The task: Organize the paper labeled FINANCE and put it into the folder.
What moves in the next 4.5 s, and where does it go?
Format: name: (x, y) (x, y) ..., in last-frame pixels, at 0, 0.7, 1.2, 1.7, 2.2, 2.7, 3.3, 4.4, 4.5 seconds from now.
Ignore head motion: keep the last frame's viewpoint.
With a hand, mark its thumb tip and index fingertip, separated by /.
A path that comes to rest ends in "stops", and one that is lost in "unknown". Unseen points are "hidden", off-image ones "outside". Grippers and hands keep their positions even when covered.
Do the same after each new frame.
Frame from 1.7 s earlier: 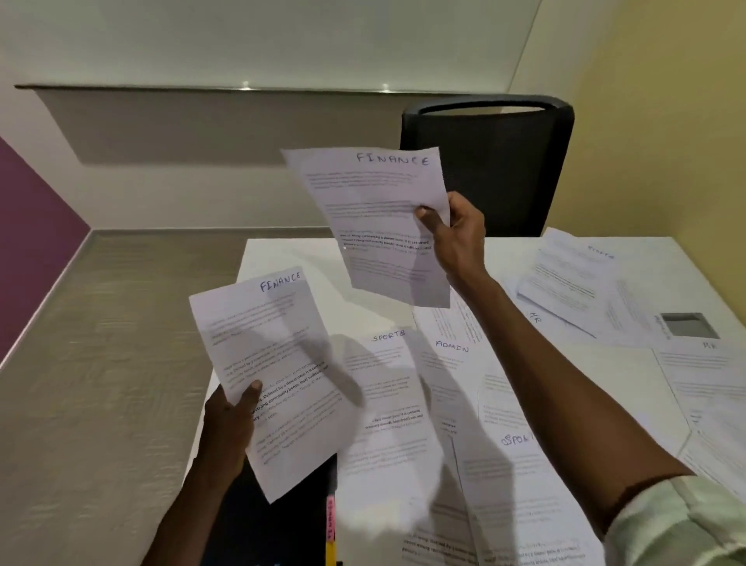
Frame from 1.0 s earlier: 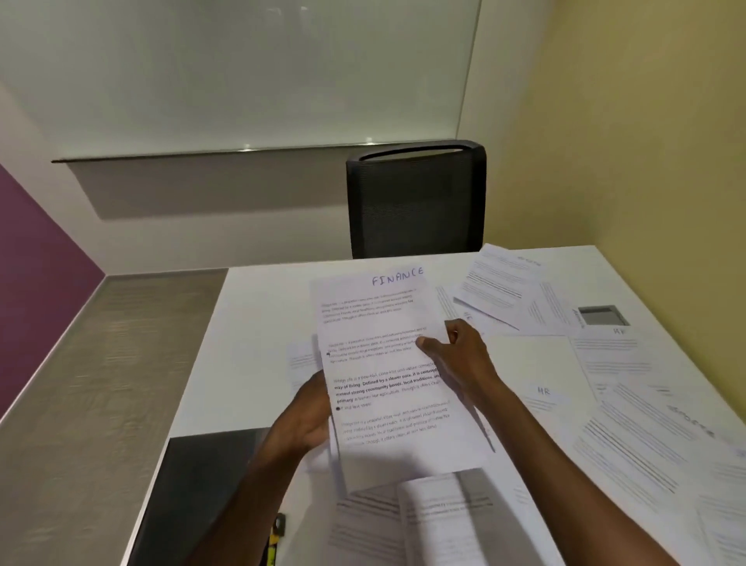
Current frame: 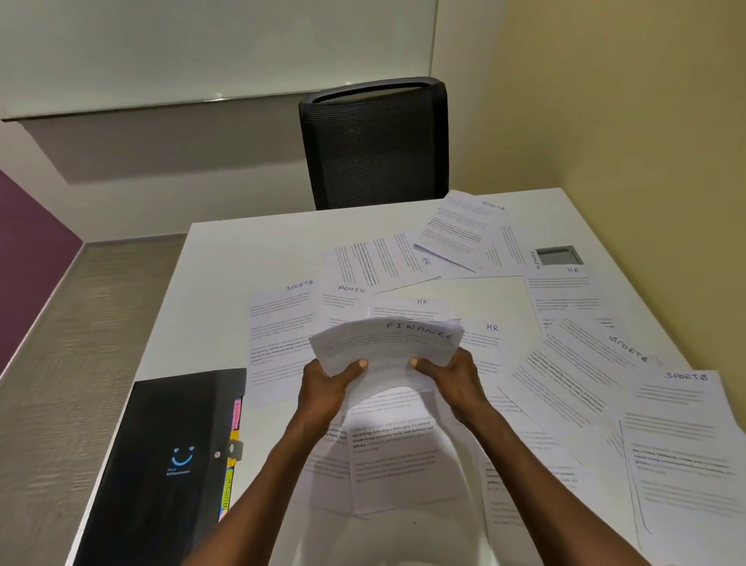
stack of FINANCE papers: (387, 354) (381, 356) (361, 375) (324, 379) (292, 393) (313, 402) (320, 415) (166, 361) (166, 376)
black expanding folder: (163, 467) (163, 467) (163, 467) (163, 467) (172, 469) (175, 472) (166, 471) (183, 447) (182, 449)
left hand: (364, 361)/(353, 346) (366, 380)/(355, 366) (341, 395)/(333, 377) (204, 444)/(210, 436) (232, 454)/(232, 446) (236, 445)/(187, 422) (228, 442)/(203, 442) (151, 398)/(157, 374) (158, 401)/(167, 378)
right hand: (411, 362)/(418, 343) (416, 369)/(418, 352) (388, 365)/(396, 339) (342, 391)/(350, 374) (299, 407)/(309, 397) (325, 418)/(328, 404) (330, 431)/(337, 413) (204, 358)/(203, 357) (200, 368)/(200, 363)

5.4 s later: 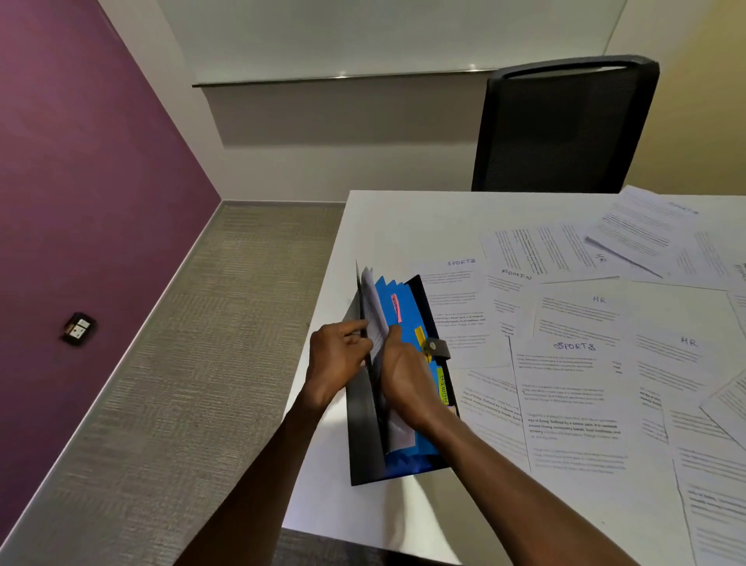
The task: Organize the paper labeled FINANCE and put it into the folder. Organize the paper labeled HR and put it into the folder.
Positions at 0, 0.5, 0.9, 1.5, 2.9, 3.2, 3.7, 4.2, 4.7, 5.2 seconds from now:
stack of FINANCE papers: (378, 350) (377, 366) (385, 374) hidden hidden hidden hidden hidden hidden hidden
black expanding folder: (396, 379) (398, 380) (385, 383) (345, 395) (342, 377) stops
HR sheet: (579, 315) (579, 315) (579, 315) (579, 315) (579, 315) (579, 315) (579, 315) (579, 315) (580, 318) (592, 305)
left hand: (365, 343)/(364, 320) (362, 343)/(360, 320) (373, 342)/(368, 324) (393, 377)/(389, 378) (446, 373)/(442, 356) (506, 358)/(510, 346) (572, 367)/(570, 348) (567, 380)/(562, 345) (556, 377)/(559, 354) (563, 388)/(561, 354)
right hand: (389, 356)/(395, 324) (383, 374)/(382, 365) (404, 370)/(406, 359) (450, 441)/(442, 440) (567, 418)/(566, 422) (614, 394)/(611, 398) (632, 350)/(646, 356) (623, 349)/(634, 343) (616, 342)/(626, 342) (628, 313)/(640, 312)

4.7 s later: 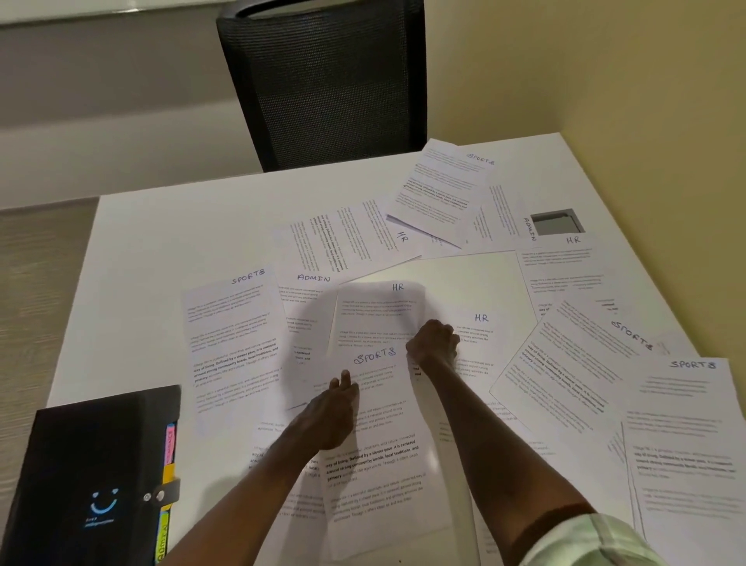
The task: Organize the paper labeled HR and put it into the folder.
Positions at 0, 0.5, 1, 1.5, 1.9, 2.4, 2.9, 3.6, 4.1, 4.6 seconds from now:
HR sheet: (377, 321) (368, 318) (402, 320) (382, 284) (324, 304) (322, 320) (303, 332) (266, 284) (307, 382) (353, 260)
HR sheet: (472, 348) (472, 348) (472, 348) (472, 348) (472, 348) (444, 358) (436, 352) (429, 250) (403, 370) (369, 373)
left hand: (348, 408)/(356, 373) (354, 421)/(355, 374) (362, 357)/(339, 326) (338, 295)/(330, 282) (289, 319)/(284, 308) (291, 337)/(291, 332) (267, 349)/(267, 343) (226, 300)/(237, 281) (322, 363)/(344, 334) (344, 382)/(321, 402)
right hand: (414, 341)/(424, 335) (407, 318)/(416, 317) (451, 279)/(454, 282) (463, 247)/(473, 241) (486, 315)/(503, 315) (461, 357)/(497, 333) (471, 344)/(484, 335) (463, 258)/(483, 187) (434, 288)/(446, 277) (437, 348)/(484, 302)

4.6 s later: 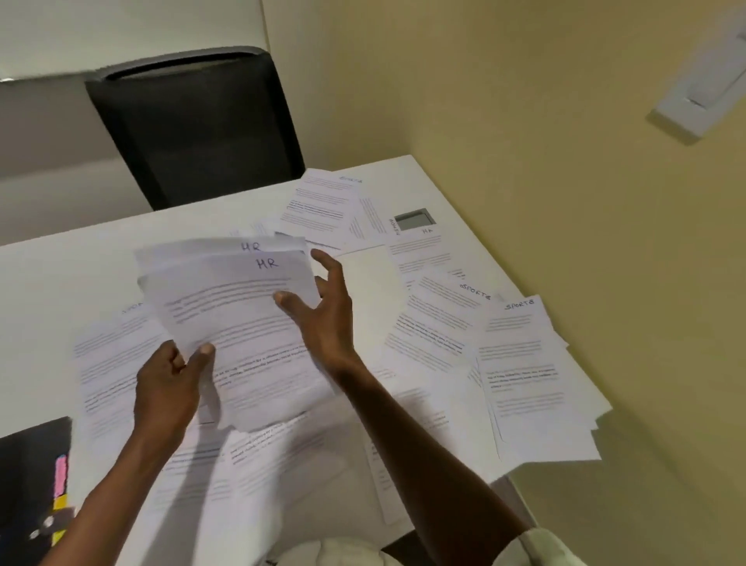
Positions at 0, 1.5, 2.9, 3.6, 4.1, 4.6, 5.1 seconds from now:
HR sheet: (242, 338) (359, 330) (388, 253) (411, 255) hidden hidden hidden
HR sheet: (422, 257) (422, 257) (448, 205) (417, 217) (344, 277) (332, 352) (337, 353)
left hand: (213, 343)/(198, 367) (305, 351)/(296, 364) (333, 283)/(324, 276) (335, 266)/(341, 261) (308, 289)/(306, 283) (305, 376)/(293, 366) (310, 346)/(306, 371)
right hand: (277, 294)/(311, 257) (456, 301)/(459, 300) (474, 202)/(480, 206) (453, 197)/(472, 222) (395, 277)/(398, 263) (375, 359)/(375, 344) (446, 341)/(462, 335)

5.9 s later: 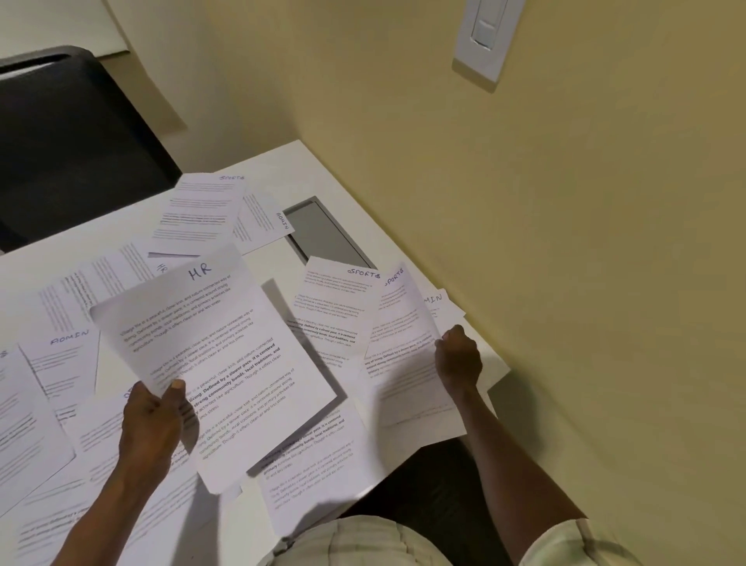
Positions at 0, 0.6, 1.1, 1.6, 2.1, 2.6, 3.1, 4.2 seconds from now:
HR sheet: (216, 368) (209, 369) (213, 365) (204, 366) (168, 386) (164, 398) (187, 387) hidden
HR sheet: hidden (393, 286) (393, 286) (393, 286) (393, 286) (401, 299) (409, 312) (215, 353)
SPORTS sheet: (408, 350) (341, 349) (341, 349) (341, 349) hidden hidden hidden hidden
ADMIN sheet: (445, 310) (445, 310) (424, 368) (341, 306) (325, 315) (335, 312) stops
left hand: (177, 382)/(182, 380) (172, 386)/(173, 379) (174, 379)/(172, 369) (168, 386)/(170, 390) (129, 411)/(135, 421) (125, 421)/(134, 424) (142, 408)/(145, 408) (120, 362)/(157, 358)
right hand: (442, 339)/(448, 342) (423, 358)/(459, 349) (448, 351)/(457, 346) (363, 298)/(358, 295) (365, 297)/(370, 291) unknown

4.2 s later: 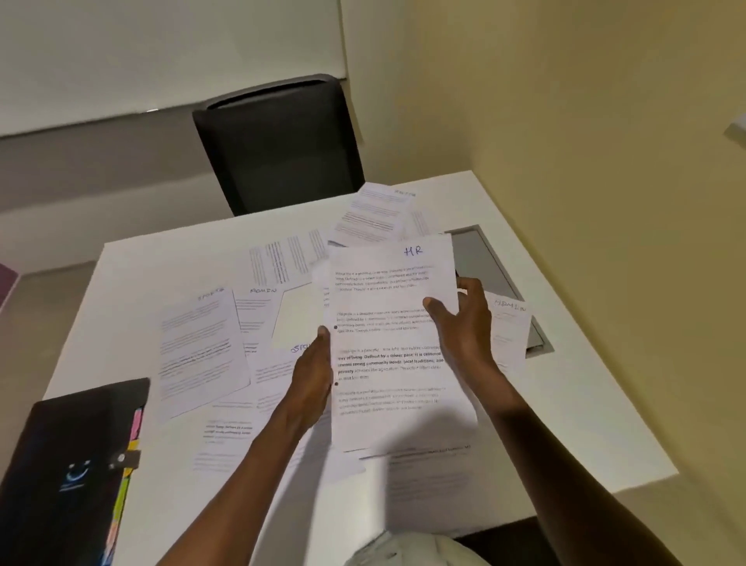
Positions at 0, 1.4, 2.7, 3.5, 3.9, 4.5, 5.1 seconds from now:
HR sheet: (396, 344) (281, 367) (221, 327) (178, 296) (176, 281) (173, 282) hidden
HR sheet: (286, 259) (286, 259) (290, 261) (246, 247) (221, 289) (249, 321) (238, 286)
left hand: (330, 327)/(350, 332) (241, 372)/(244, 359) (194, 328)/(195, 339) (157, 297)/(157, 294) (190, 294)/(197, 285) (205, 307)/(217, 312) (201, 297)/(202, 285)
right hand: (426, 301)/(446, 285) (310, 369)/(318, 351) (324, 272)/(344, 270) (301, 213)/(297, 212) (264, 191)/(273, 205) (257, 272)/(280, 266) (275, 279)/(286, 265)

